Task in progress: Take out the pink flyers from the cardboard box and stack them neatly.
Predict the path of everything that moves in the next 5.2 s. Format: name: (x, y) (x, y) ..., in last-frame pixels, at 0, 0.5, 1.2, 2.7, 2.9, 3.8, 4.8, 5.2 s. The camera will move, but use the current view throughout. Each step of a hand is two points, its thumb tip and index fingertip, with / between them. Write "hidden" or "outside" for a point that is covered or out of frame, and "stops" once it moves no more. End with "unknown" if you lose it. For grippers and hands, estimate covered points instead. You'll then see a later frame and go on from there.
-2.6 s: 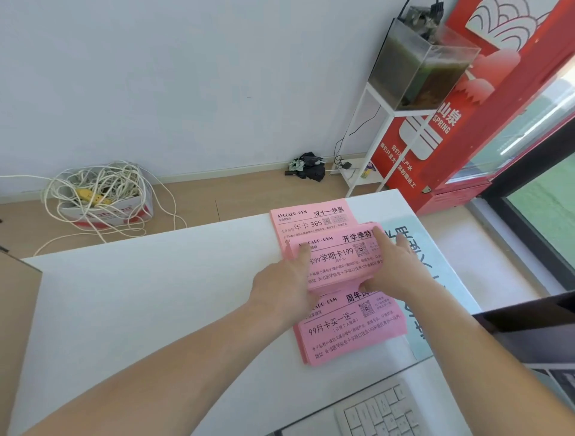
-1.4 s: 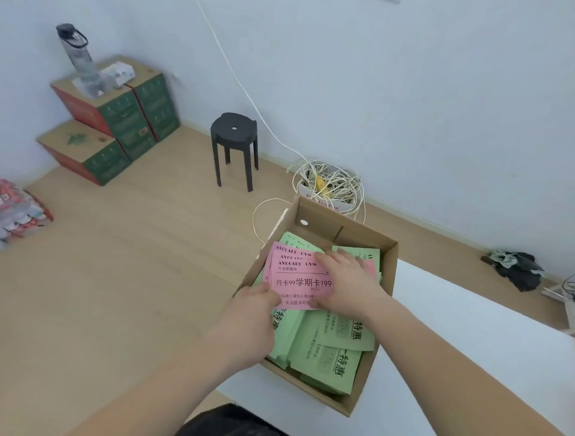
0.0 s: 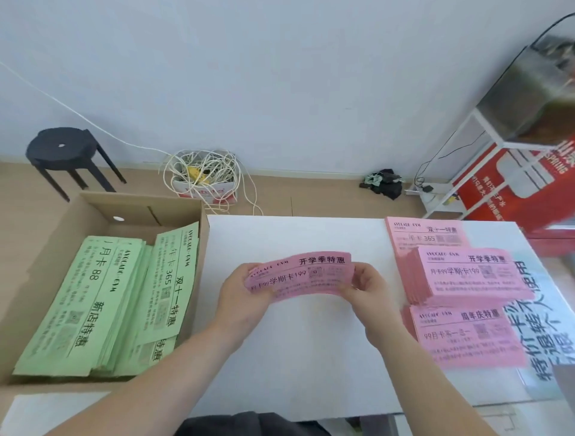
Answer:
thin bunch of pink 199 flyers: (301, 274) (297, 273) (345, 270) (475, 273) (471, 274) hidden hidden hidden
left hand: (269, 293)/(270, 272) (255, 286)/(263, 270) (297, 268)/(314, 259) (450, 304)/(437, 277) (446, 296)/(438, 274) (404, 230)/(397, 222) (406, 234)/(411, 227) (405, 235)/(413, 228)
right hand: (343, 288)/(342, 272) (345, 280)/(337, 271) (390, 279)/(383, 262) (474, 299)/(500, 252) (479, 306)/(495, 253) (432, 255)/(430, 227) (437, 235)/(440, 247) (435, 232)/(429, 241)

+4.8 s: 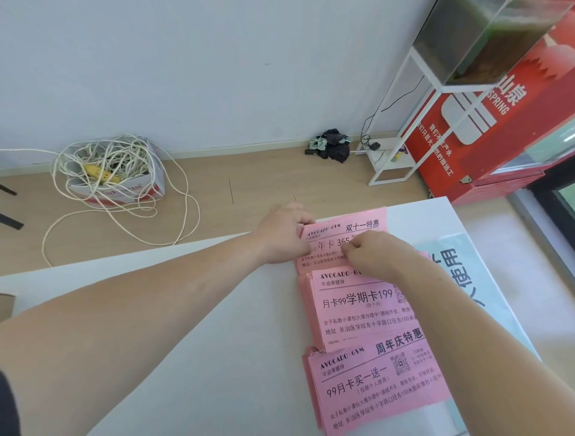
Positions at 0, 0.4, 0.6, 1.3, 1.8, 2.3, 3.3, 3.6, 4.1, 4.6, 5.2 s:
thick stack of pink 199 flyers: (367, 306) (367, 306) (367, 306) (367, 306) (367, 306) (367, 306) (367, 306) (367, 306) (367, 306) (379, 309) (375, 301)
stack of pink 365 flyers: (341, 239) (341, 237) (341, 237) (332, 235) (338, 234) (227, 254) (149, 334) (103, 348) (53, 421) outside outside
left hand: (307, 248)/(313, 237) (306, 250)/(315, 238) (306, 248)/(309, 232) (271, 245)/(277, 232) (315, 241)/(319, 235) (191, 251)/(213, 237) (144, 306)/(143, 304) (119, 314)/(122, 308) (144, 294)/(128, 263) (357, 284)/(330, 272) (285, 345)/(305, 345)
right hand: (345, 245)/(350, 259) (341, 243)/(337, 252) (346, 244)/(329, 230) (313, 231)/(309, 238) (348, 239)/(322, 222) (249, 258)/(242, 215) (239, 258)/(268, 249) (207, 278)/(226, 266) (225, 298)/(226, 297) (392, 336)/(388, 338) (419, 367)/(431, 328)

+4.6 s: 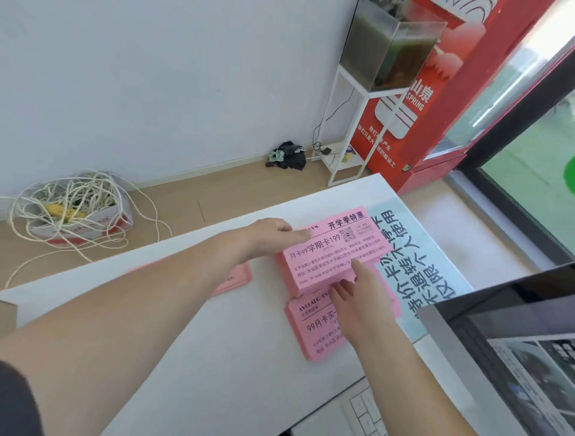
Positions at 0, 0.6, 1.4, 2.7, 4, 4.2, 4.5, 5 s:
thick stack of pink 199 flyers: (334, 250) (332, 248) (332, 248) (312, 199) stops
stack of pink 365 flyers: (229, 279) (229, 279) (229, 279) (229, 279) (119, 289) (141, 298) (155, 301) (163, 335)
stack of pink 99 flyers: (334, 316) (340, 313) (343, 333) (354, 325) stops
left hand: (313, 231)/(295, 235) (269, 295)/(285, 293) (260, 281)/(272, 274) (285, 208)/(290, 185) (135, 298)/(144, 283) (140, 303)/(151, 290) (162, 298)/(141, 283) (160, 331)/(164, 314)
right hand: (345, 263)/(342, 264) (371, 287)/(378, 264) (381, 258)/(393, 252) (304, 210)/(314, 208) (226, 260)/(233, 252) (242, 265)/(248, 246) (231, 280)/(247, 253) (231, 310)/(258, 260)

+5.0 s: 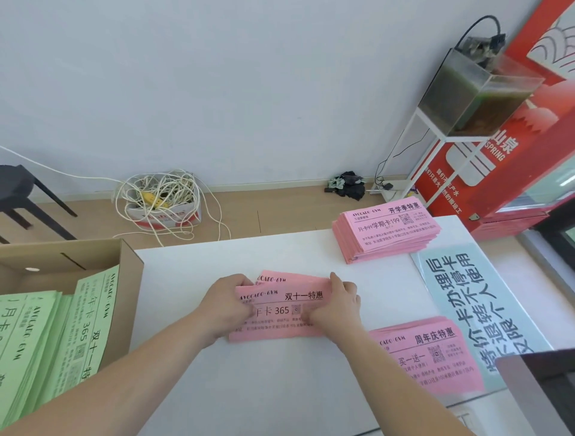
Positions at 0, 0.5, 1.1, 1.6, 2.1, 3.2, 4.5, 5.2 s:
stack of pink 365 flyers: (280, 308) (290, 301) (284, 288) (345, 298) (377, 287) (382, 279) stops
stack of pink 99 flyers: (422, 358) (422, 358) (422, 358) (422, 358) (422, 358) (416, 363) (421, 344) (415, 339)
left hand: (247, 312)/(252, 298) (252, 321)/(252, 296) (247, 301)/(245, 280) (312, 301)/(319, 300) (347, 291)/(349, 291) (371, 355)/(366, 342) (399, 374)/(395, 328) (390, 391)/(382, 313)
right hand: (306, 311)/(333, 272) (332, 307)/(324, 288) (328, 303)/(318, 278) (396, 292)/(382, 282) (426, 277)/(425, 265) (414, 362)/(430, 343) (413, 338)/(411, 321) (427, 307)/(450, 298)

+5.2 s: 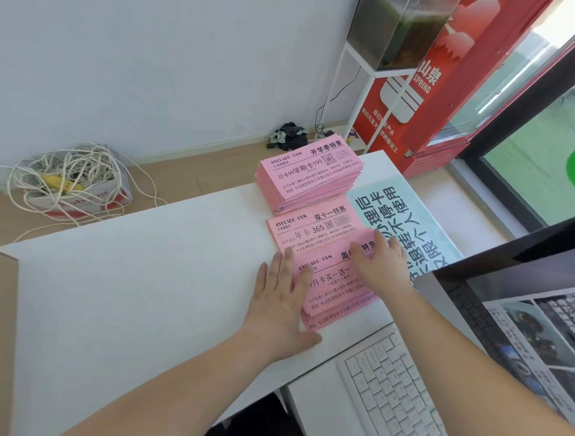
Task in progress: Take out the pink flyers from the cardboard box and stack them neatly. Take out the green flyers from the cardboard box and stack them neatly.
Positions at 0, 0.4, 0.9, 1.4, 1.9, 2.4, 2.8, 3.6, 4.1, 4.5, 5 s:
left hand: (322, 331)/(309, 259) (323, 322)/(310, 264) (320, 323)/(318, 272) (317, 310)/(315, 271) (308, 318)/(289, 303) (304, 307)/(291, 297) (84, 293)/(83, 302) outside outside outside outside
right hand: (354, 244)/(376, 232) (357, 251)/(374, 239) (344, 308)/(319, 242) (343, 298)/(317, 240) (322, 310)/(294, 245) (327, 320)/(292, 245) (103, 287)/(99, 272) outside outside outside outside

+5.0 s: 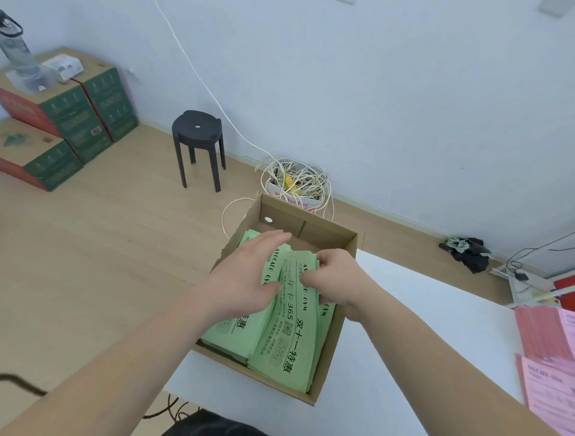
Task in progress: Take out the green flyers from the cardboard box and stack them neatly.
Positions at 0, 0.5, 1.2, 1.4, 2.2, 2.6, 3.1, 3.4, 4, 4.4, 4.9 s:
bunch of green 365 flyers: (292, 316) (347, 246) (385, 293) (421, 316) (427, 335) (458, 311) (457, 311) (458, 310) (453, 305) stops
left hand: (280, 282)/(289, 234) (325, 223)/(338, 224) (358, 276)/(374, 268) (393, 313)/(406, 297) (392, 329)/(394, 318) (434, 302)/(435, 293) (440, 323)/(432, 289) (442, 320)/(434, 293) (472, 294)/(474, 288) (225, 255)/(237, 259) outside
right hand: (312, 281)/(304, 276) (353, 213)/(347, 191) (424, 311)/(414, 291) (477, 327)/(460, 309) (477, 357)/(477, 350) (507, 324)/(507, 313) (473, 338)/(494, 315) (473, 339)/(492, 318) (483, 292)/(478, 277) (361, 295)/(352, 289) (21, 411)/(23, 403)

